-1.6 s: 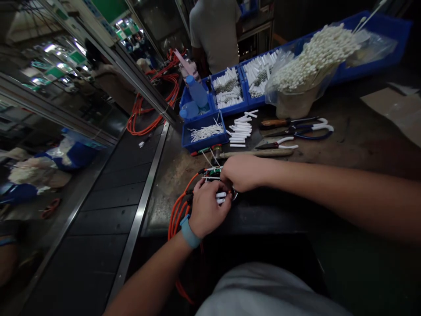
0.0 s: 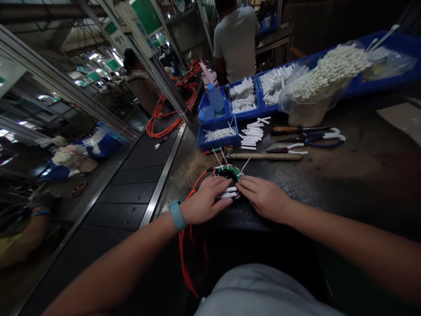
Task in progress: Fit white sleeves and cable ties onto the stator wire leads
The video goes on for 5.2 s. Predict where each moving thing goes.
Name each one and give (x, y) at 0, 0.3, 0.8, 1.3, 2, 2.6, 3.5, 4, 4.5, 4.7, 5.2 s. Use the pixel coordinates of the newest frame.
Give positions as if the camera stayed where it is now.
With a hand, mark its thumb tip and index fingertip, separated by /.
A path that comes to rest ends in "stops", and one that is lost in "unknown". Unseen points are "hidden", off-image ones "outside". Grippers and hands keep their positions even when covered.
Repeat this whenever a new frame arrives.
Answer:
left hand: (234, 203)/(237, 181) (235, 197)/(234, 195) (228, 197)/(238, 185) (228, 199)/(231, 184) (230, 198)/(233, 189) (230, 202)/(230, 192) (229, 193)/(230, 190) (229, 191)/(234, 189) (232, 194)/(233, 190) (232, 195)/(231, 192) (233, 195)/(230, 194)
right hand: (247, 194)/(236, 187) (239, 193)/(236, 191) (242, 190)/(236, 189) (240, 190)/(236, 189) (236, 192)/(234, 188) (235, 189)/(233, 193) (248, 178)/(239, 171) (381, 38)/(390, 26) unknown

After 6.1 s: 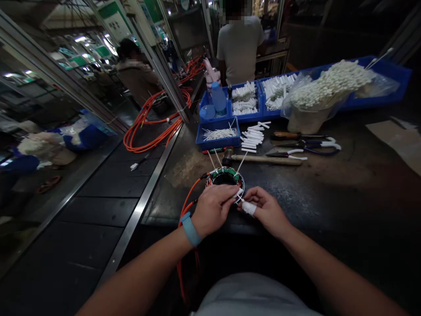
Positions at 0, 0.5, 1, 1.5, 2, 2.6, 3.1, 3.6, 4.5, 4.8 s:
wooden-handled mallet: (257, 160) (257, 160) (257, 160) (257, 160) (257, 160) (252, 160) (353, 152) (309, 219) (263, 165) (257, 176)
white cable tie: (239, 197) (236, 190) (232, 183) (232, 180) (230, 179) stops
left hand: (234, 199)/(242, 191) (233, 200)/(241, 189) (234, 201)/(233, 197) (236, 207)/(229, 195) (232, 200)/(226, 201) (232, 199)/(231, 184) (236, 209)/(229, 197) (237, 208)/(229, 197) (233, 207)/(224, 198) (232, 208)/(225, 198)
right hand: (240, 206)/(246, 200) (239, 200)/(243, 203) (233, 180)/(235, 182) (238, 189)/(235, 188) (231, 186)/(234, 187) (251, 161)/(246, 156) (299, 190)/(287, 181) (279, 229)/(273, 219) (268, 187)/(265, 181) (270, 180)/(262, 179)

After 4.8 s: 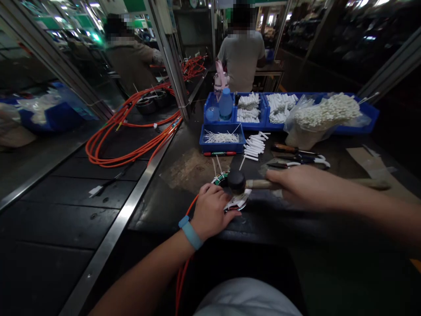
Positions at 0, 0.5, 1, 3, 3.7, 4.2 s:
wooden-handled mallet: (270, 184) (283, 177) hidden (302, 190) stops
white cable tie: hidden hidden hidden (370, 101) (264, 230) (250, 214)
left hand: (243, 215)/(234, 205) (246, 216)/(237, 202) (248, 208)/(240, 202) (244, 204)/(248, 192) (240, 207)/(241, 189) (242, 207)/(245, 189)
right hand: (284, 190)/(276, 188) (289, 191)/(285, 188) unknown

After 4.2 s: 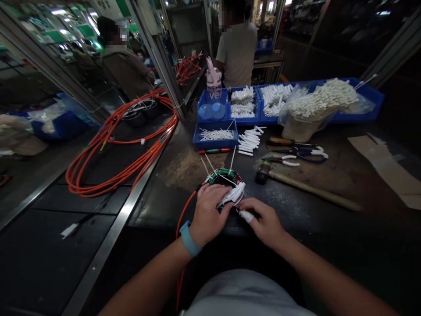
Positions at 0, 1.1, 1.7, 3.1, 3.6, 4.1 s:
round stator with white-sleeved leads and orange cable: (224, 188) (220, 186) (222, 185) (224, 189) (230, 187) (232, 185)
white cable tie: (237, 209) (228, 189) (227, 189) (220, 190) (231, 190) (231, 188)
left hand: (230, 202)/(233, 185) (231, 204)/(229, 201) (238, 206)/(227, 202) (210, 215)/(209, 199) (231, 211)/(234, 200) (236, 208)/(237, 196)
right hand: (246, 212)/(240, 211) (229, 190)/(236, 194) (229, 185)/(233, 191) (222, 226)/(223, 235) (256, 208)/(257, 213) (254, 209)/(251, 197)

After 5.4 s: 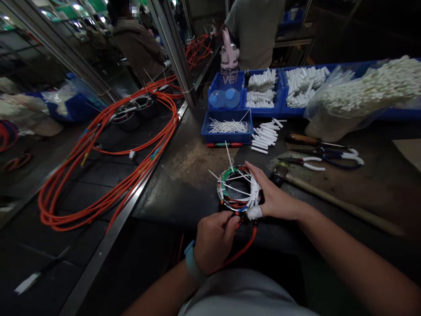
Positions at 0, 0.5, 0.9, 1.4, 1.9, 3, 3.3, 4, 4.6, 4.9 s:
white cable tie: (236, 189) (235, 185) (234, 185) (232, 184) (233, 178) (234, 181) (237, 183) (234, 185) stops
white cable tie: hidden hidden hidden hidden hidden hidden (270, 226) (251, 246) (245, 240) (246, 240)
left hand: (235, 217)/(235, 231) (232, 206)/(227, 222) (230, 213)/(228, 206) (236, 216)/(228, 192) (236, 211)/(237, 195) (234, 206)/(243, 195) (237, 210)/(241, 191) (237, 213)/(240, 192) stops
right hand: (245, 215)/(245, 164) (234, 207)/(244, 167) (257, 202)/(256, 189) (251, 216)/(240, 194) (247, 213)/(238, 194) unknown

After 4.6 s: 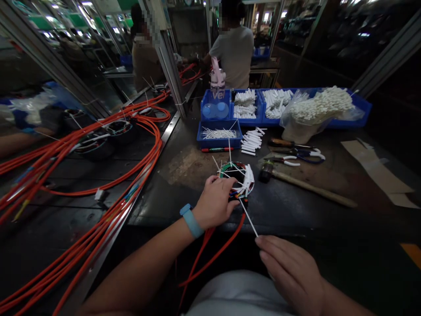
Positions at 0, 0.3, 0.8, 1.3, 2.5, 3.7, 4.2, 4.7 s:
white cable tie: (249, 218) (249, 218) (243, 201) (245, 202) (242, 194) (233, 186) (238, 176) (236, 188)
left hand: (237, 203)/(239, 185) (237, 204)/(239, 185) (237, 201)/(232, 170) (238, 200)/(245, 192) (235, 201)/(244, 192) (237, 201)/(237, 193) (251, 206)/(241, 189) (236, 203)/(237, 191)
right hand: (272, 262)/(259, 259) (273, 263)/(260, 260) (246, 204)/(242, 201) (252, 213)/(251, 205) (242, 201)/(244, 196) (236, 185)/(239, 191) (266, 164)/(261, 161) (310, 155)/(301, 149)

